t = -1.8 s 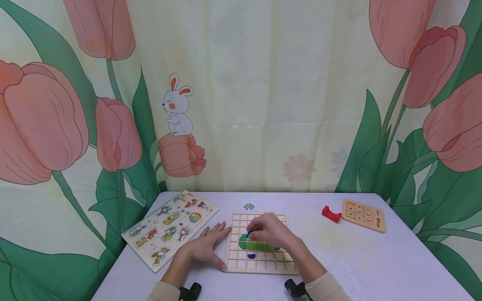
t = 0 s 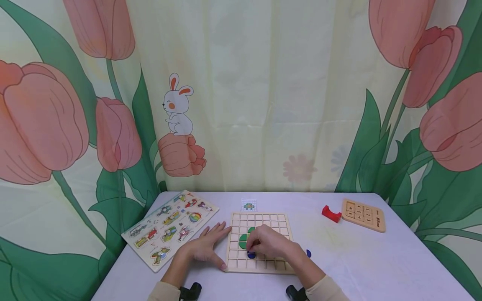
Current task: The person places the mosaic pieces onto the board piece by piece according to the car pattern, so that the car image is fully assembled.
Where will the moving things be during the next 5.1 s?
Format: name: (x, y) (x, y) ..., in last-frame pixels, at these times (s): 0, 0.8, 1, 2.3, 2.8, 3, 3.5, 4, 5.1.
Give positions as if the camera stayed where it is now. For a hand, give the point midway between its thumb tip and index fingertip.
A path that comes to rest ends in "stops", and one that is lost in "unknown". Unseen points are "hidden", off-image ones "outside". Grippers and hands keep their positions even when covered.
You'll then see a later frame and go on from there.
right hand: (251, 253) (250, 254) (250, 254) (265, 238) (285, 237) (288, 239) (297, 249) stops

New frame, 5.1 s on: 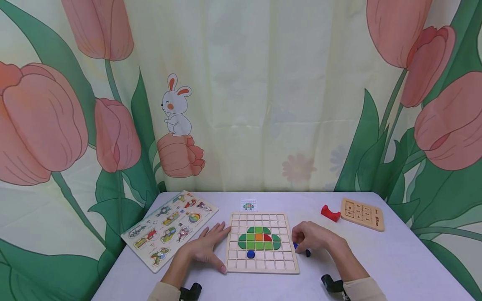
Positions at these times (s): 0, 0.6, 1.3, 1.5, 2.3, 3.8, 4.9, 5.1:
blue semicircle mosaic piece: (296, 247) (296, 246) (297, 245) (297, 244) (294, 239) (275, 246) (272, 254) (272, 255)
right hand: (297, 249) (297, 249) (299, 248) (299, 248) (295, 242) (274, 243) (270, 254) (270, 254)

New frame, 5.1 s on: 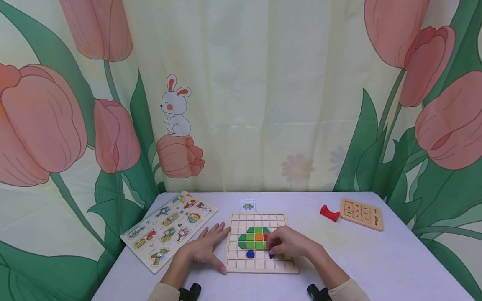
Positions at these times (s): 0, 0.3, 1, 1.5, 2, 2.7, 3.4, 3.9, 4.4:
right hand: (270, 254) (270, 255) (270, 256) (270, 256) (271, 258) (272, 258) (281, 239) (293, 242) (305, 250)

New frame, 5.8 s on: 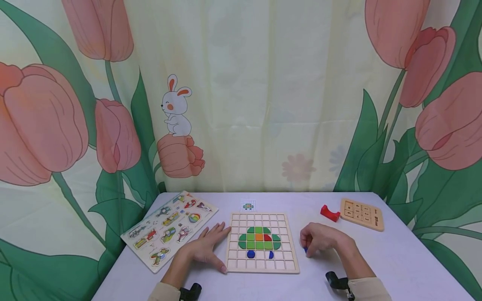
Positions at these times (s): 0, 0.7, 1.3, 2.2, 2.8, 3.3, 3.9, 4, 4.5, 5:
blue semicircle mosaic piece: (306, 249) (299, 245) (293, 236) (278, 240) (269, 245) (267, 249) (266, 253) stops
right hand: (308, 253) (300, 249) (294, 239) (279, 240) (270, 245) (268, 249) (267, 252) stops

